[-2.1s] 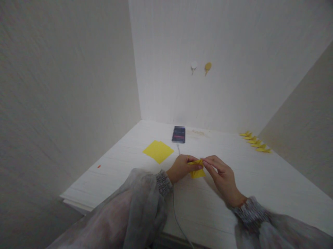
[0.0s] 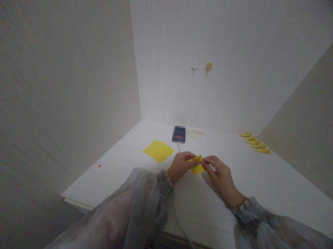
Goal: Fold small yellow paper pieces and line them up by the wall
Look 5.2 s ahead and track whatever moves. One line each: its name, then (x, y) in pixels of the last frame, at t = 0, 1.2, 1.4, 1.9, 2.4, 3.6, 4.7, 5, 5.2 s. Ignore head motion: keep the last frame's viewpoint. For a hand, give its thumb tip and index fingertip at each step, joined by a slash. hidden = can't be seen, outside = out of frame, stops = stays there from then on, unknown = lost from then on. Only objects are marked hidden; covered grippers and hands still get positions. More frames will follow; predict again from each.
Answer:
partly folded yellow origami paper: (197, 165) (200, 166) (201, 167) (202, 168) (200, 170) (199, 178) (199, 174) (198, 177) (198, 177)
left hand: (201, 163)/(198, 160) (200, 158)/(204, 161) (200, 160)/(204, 160) (201, 166)/(205, 161) (200, 166)/(202, 162) (203, 172)/(201, 172) (202, 170)/(198, 170) (203, 172)/(198, 171) (203, 174)/(198, 172)
right hand: (203, 163)/(201, 163) (205, 162)/(204, 165) (205, 163)/(205, 165) (206, 164)/(206, 166) (205, 165)/(204, 167) (202, 167)/(200, 166) (201, 165)/(201, 170) (203, 165)/(198, 167) (205, 164)/(198, 164)

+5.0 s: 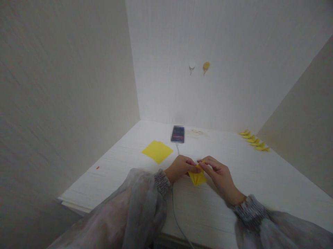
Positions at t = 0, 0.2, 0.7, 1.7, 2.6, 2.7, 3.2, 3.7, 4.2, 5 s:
partly folded yellow origami paper: (198, 176) (198, 176) (198, 176) (201, 189) (199, 177) (199, 177) (199, 177) (198, 172) (198, 171) (197, 166)
left hand: (202, 171)/(198, 170) (203, 173)/(197, 171) (202, 173)/(198, 171) (204, 189)/(205, 184) (204, 176)/(199, 172) (203, 175)/(198, 171) (203, 176)/(198, 172) (201, 169)/(197, 166) (201, 168)/(195, 165) (200, 162)/(195, 157)
right hand: (202, 164)/(197, 166) (204, 163)/(197, 163) (207, 161)/(201, 161) (210, 173)/(208, 176) (204, 167)/(202, 167) (204, 166)/(202, 166) (206, 162)/(204, 165) (199, 165)/(198, 165) (200, 164)/(200, 168) (199, 162)/(202, 160)

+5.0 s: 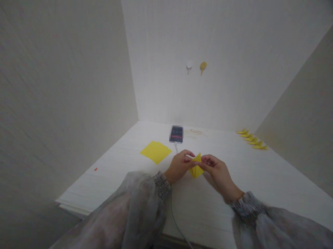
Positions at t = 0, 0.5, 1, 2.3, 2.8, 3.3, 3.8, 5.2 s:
partly folded yellow origami paper: (196, 167) (194, 166) (194, 169) (200, 175) (199, 175) (199, 174) (198, 173) (198, 162)
left hand: (199, 163)/(194, 158) (198, 161)/(195, 163) (197, 158)/(194, 163) (195, 160)/(198, 158) (194, 156)/(194, 158) (192, 155)/(191, 158) (200, 167)/(197, 161) (197, 164)/(193, 157)
right hand: (198, 163)/(200, 161) (195, 164)/(198, 163) (193, 170)/(194, 176) (197, 176)/(196, 179) (197, 176)/(197, 180) (198, 175)/(197, 177) (196, 172)/(196, 175) (205, 161)/(201, 163)

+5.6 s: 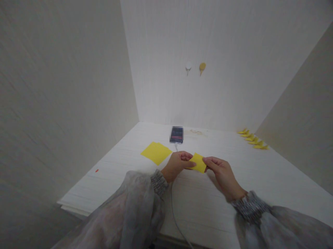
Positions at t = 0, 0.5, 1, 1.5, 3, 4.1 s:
partly folded yellow origami paper: (198, 163) (202, 162) (205, 163) (203, 159) (197, 164) (197, 166)
left hand: (197, 164)/(193, 158) (198, 164)/(193, 154) (198, 166)/(197, 152) (187, 149)/(193, 155) (199, 172)/(200, 163) (197, 175)/(196, 160)
right hand: (204, 158)/(201, 164) (209, 156)/(208, 165) (213, 156)/(211, 163) (213, 156)/(211, 162) (205, 169)/(204, 170) (202, 167)/(205, 168)

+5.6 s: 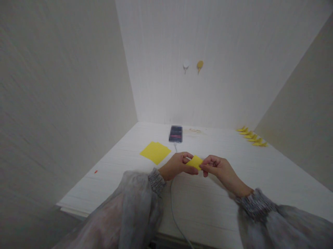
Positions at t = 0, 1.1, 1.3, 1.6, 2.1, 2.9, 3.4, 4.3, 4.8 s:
partly folded yellow origami paper: (195, 163) (194, 163) (194, 163) (195, 163) (194, 163) (196, 162) (196, 164) (199, 166) (200, 157)
left hand: (199, 173)/(196, 162) (196, 173)/(194, 162) (196, 173)/(194, 162) (197, 173)/(194, 162) (197, 174)/(194, 162) (198, 172)/(194, 162) (197, 175)/(195, 163) (199, 177)/(196, 164) (197, 163)/(192, 149)
right hand: (200, 164)/(203, 166) (203, 164)/(206, 163) (203, 164)/(206, 163) (203, 161)/(205, 163) (202, 163)/(201, 167) (197, 169)/(198, 170) (198, 169)/(197, 173) (208, 161)/(205, 175) (202, 162)/(204, 169)

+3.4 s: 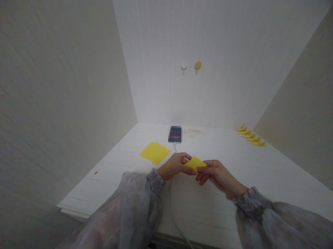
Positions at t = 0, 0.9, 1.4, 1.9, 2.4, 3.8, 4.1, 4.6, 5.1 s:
partly folded yellow origami paper: (196, 164) (198, 166) (199, 156) (198, 166) (194, 162) (201, 157) stops
left hand: (196, 175)/(194, 163) (198, 177)/(196, 163) (196, 163)/(191, 149) (194, 167)/(191, 152) (194, 160)/(192, 153) (199, 166)/(196, 152) (199, 165)/(195, 151) (199, 163)/(194, 151) (199, 166)/(196, 152)
right hand: (197, 168)/(196, 173) (207, 160)/(204, 175) (202, 161)/(203, 169) (199, 164)/(199, 169) (200, 162)/(198, 167) (205, 157)/(204, 159) (206, 158)/(203, 158) (206, 159)/(203, 160) (203, 157)/(204, 161)

